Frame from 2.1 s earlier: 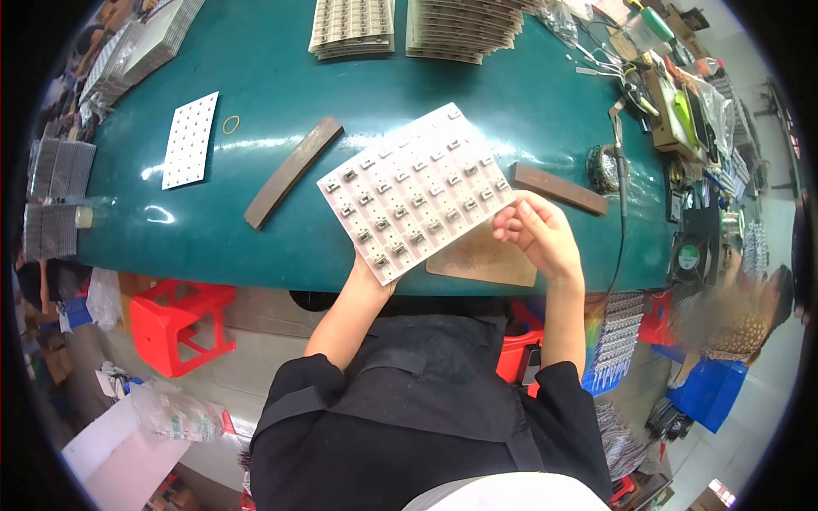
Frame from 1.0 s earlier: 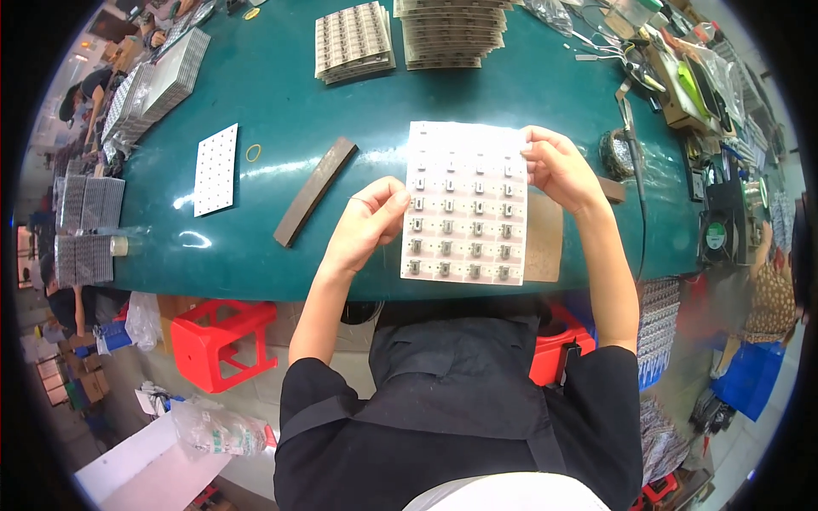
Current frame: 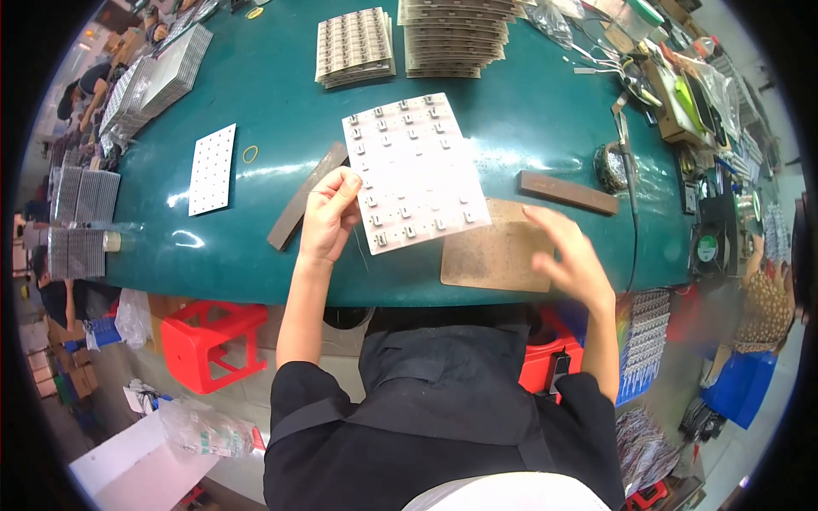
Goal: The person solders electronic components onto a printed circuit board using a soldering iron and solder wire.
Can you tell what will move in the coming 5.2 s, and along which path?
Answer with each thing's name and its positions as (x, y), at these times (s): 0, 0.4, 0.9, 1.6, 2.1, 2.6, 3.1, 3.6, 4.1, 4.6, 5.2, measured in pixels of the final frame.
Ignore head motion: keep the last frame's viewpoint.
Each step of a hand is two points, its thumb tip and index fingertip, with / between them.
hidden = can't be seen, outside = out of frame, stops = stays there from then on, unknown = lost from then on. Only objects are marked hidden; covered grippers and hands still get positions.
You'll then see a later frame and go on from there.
white circuit board panel: (414, 171) (381, 151) (366, 152) (401, 200) hidden hidden hidden (452, 200) (446, 219) stops
tan backing board: (496, 245) (520, 272) (533, 230) (465, 192) (455, 199) (449, 201) (455, 210) (457, 244) hidden hidden hidden
thin solder wire: (359, 247) (343, 239) (331, 224) hidden hidden hidden (382, 263) (371, 244) (367, 237) (371, 276) hidden
left hand: (356, 174)/(355, 189) (325, 164)/(330, 176) (313, 167)/(317, 182) (398, 198)/(403, 211) (399, 200)/(406, 208) (391, 199)/(402, 203) (401, 204)/(413, 213) (405, 199)/(426, 179) (395, 203)/(430, 202) (426, 250)/(444, 203) (442, 277)/(469, 212)
right hand: (528, 268)/(528, 212) (564, 302)/(559, 282) (579, 246)/(572, 224) (529, 207)/(520, 211) (505, 211)/(514, 224) (497, 173)/(495, 177) (480, 177)/(467, 160) (492, 216)/(461, 197) (479, 248)/(460, 237) (484, 256)/(456, 243) (481, 260)/(456, 246)

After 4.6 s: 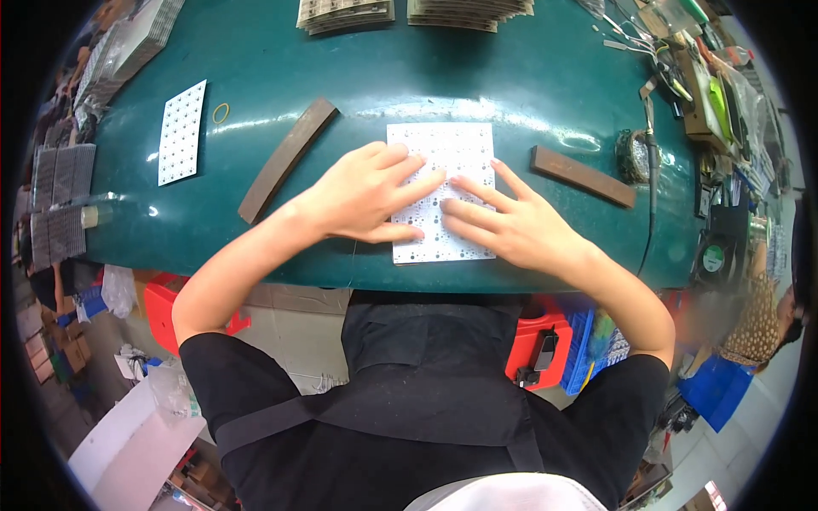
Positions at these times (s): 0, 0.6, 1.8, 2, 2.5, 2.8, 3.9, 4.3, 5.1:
long brown metal bar: (286, 157) (286, 157) (286, 157) (286, 157) (286, 157) (292, 143) (323, 196) stops
brown metal bar: (585, 176) (585, 176) (553, 190) stops
soldering iron: (653, 164) (653, 164) (653, 164) (653, 164) (653, 164) (653, 164) (653, 164) (656, 171) (455, 143)
thin solder wire: (354, 255) hidden hidden hidden (354, 243) (283, 241) (322, 245) (296, 174) (399, 188)
left hand: (418, 227)/(443, 174) (434, 258)/(472, 188) (433, 258)/(464, 186) (429, 247)/(440, 157) (410, 208)/(413, 142) (311, 145)/(291, 119) (300, 243)/(300, 227) (286, 112)/(300, 109) (404, 193)/(400, 179)
right hand: (484, 237)/(453, 220) (480, 241)/(453, 225) (499, 216)/(503, 171) (446, 244)/(453, 180) (428, 254)/(423, 187) (428, 254)/(423, 188) (566, 207)/(577, 164) (676, 216)/(670, 196) (437, 205)/(436, 177)

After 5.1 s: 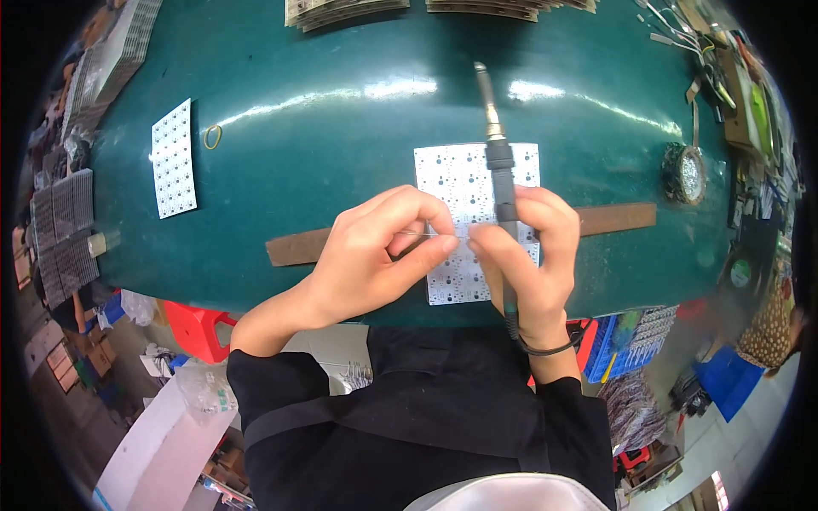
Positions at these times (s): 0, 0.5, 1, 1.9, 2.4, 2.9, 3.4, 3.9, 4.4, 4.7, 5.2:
soldering iron: (502, 185) (493, 221) (488, 221) (484, 221) (486, 244) (520, 252) (646, 236) (559, 242) (481, 243) (486, 267) (483, 267)
thin solder wire: (435, 235) (422, 162) (422, 162) (422, 162) (427, 180) (421, 190) (424, 186) (427, 181) (429, 176) (422, 187) (427, 196)
left hand: (441, 239)/(436, 225) (408, 172)/(403, 165) (413, 168)/(409, 161) (412, 177)/(411, 163) (417, 185)/(414, 173) (420, 192)/(411, 182) (415, 176)/(413, 162) (417, 178)/(417, 169) (420, 176)/(420, 166) (413, 194)/(410, 182) (423, 202)/(417, 194)
right hand: (476, 247)/(479, 225) (496, 246)/(512, 230) (486, 246)/(502, 230) (484, 245)/(497, 228) (486, 266)/(500, 252) (527, 275)/(544, 257) (632, 249)/(646, 233) (551, 259)/(568, 236) (479, 250)/(486, 235) (483, 272)/(490, 258) (485, 270)/(486, 257)

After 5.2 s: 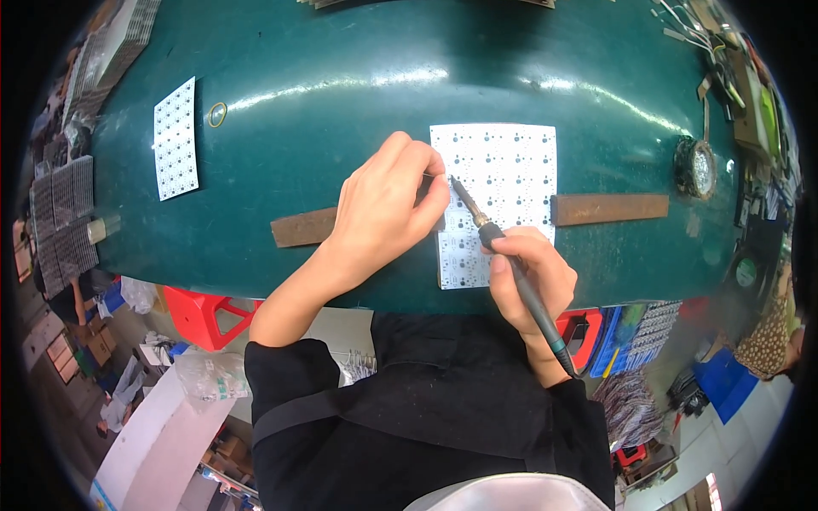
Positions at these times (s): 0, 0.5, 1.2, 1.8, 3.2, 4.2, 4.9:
soldering iron: (501, 249) (503, 253) (502, 267) (509, 285) (670, 249) (507, 284) (677, 239)
thin solder wire: (441, 176) (427, 165) (445, 199) (431, 209) (443, 214) (445, 223) (427, 205)
left hand: (436, 183)/(430, 173) (429, 167)/(425, 161) (438, 203)/(434, 199) (430, 213)/(429, 203) (436, 214)/(435, 210) (431, 224)/(433, 216) (419, 209)/(415, 203)
right hand: (499, 255)/(501, 240) (499, 257)/(503, 243) (500, 271)/(502, 259) (499, 288)/(507, 277) (661, 239)/(673, 231) (492, 282)/(509, 270) (671, 228)/(683, 226)

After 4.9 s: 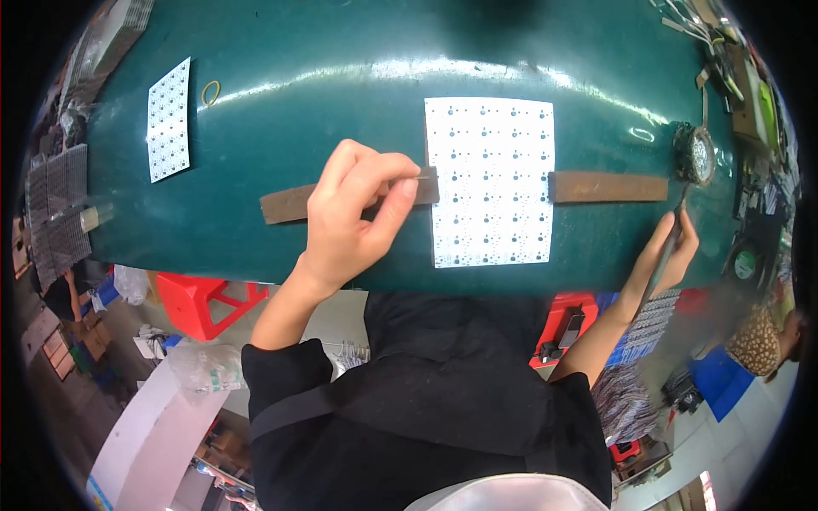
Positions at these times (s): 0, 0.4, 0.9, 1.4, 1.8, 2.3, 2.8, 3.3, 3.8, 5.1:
soldering iron: (676, 225) (623, 218) (614, 248) (498, 252) (504, 266) (497, 270) (497, 269) (538, 270) (576, 267) (500, 304)
thin solder wire: (421, 178) (427, 188) (432, 188) (435, 186) (436, 199) (444, 203) (439, 203) (433, 207) (433, 224) (443, 237)
left hand: (413, 182)/(409, 175) (413, 187)/(411, 182) (418, 188)/(417, 183) (426, 186)/(425, 182) (425, 196)/(425, 193) (428, 202)/(432, 198) (427, 207)/(430, 200) (423, 211)/(426, 203) (425, 224)/(422, 218) (430, 240)/(431, 238)
right hand: (671, 213)/(682, 213) (620, 224)/(639, 214) (610, 251)/(627, 241) (490, 247)/(505, 237) (496, 262)/(506, 251) (491, 268)/(499, 256) (492, 266)/(501, 256) (538, 263)/(552, 248) (575, 268)/(594, 251) (489, 300)/(502, 292)

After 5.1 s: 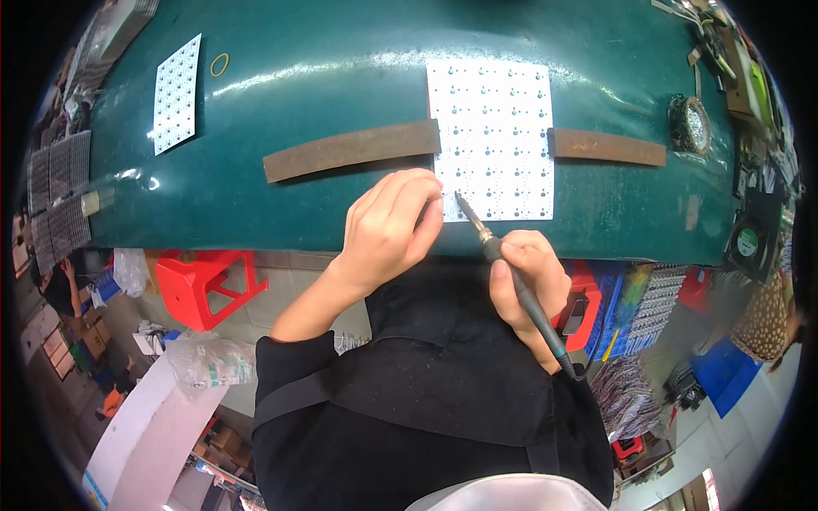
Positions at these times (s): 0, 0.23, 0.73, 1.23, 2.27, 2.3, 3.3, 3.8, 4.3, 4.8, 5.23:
soldering iron: (505, 262) (502, 259) (499, 264) (502, 278) (658, 204) (642, 204) (685, 190) (703, 97) (722, 102) (561, 99) (528, 96)
thin solder wire: (445, 195) (446, 194) (451, 200) (446, 212) (445, 207) (446, 207) (375, 162) (245, 41) (340, 45) (371, 76) (357, 69)
dark knife blade: hidden hidden hidden hidden hidden hidden hidden hidden hidden (493, 129) (472, 121)
left hand: (432, 200)/(433, 195) (434, 196)/(437, 190) (438, 206)/(442, 198) (436, 216)/(437, 209) (434, 219)/(436, 210) (434, 216)/(435, 208) (368, 165)/(363, 164) (259, 50)/(259, 45) (342, 54)/(332, 38) (377, 75)/(380, 63) (364, 66)/(364, 53)
right hand: (494, 259)/(507, 249) (490, 254)/(504, 245) (489, 260)/(503, 251) (491, 273)/(506, 262) (652, 186)/(665, 179) (635, 202)/(649, 192) (682, 166)/(694, 160) (697, 92)/(713, 92) (720, 102)/(735, 96) (523, 135)/(523, 116) (495, 125)/(492, 110)

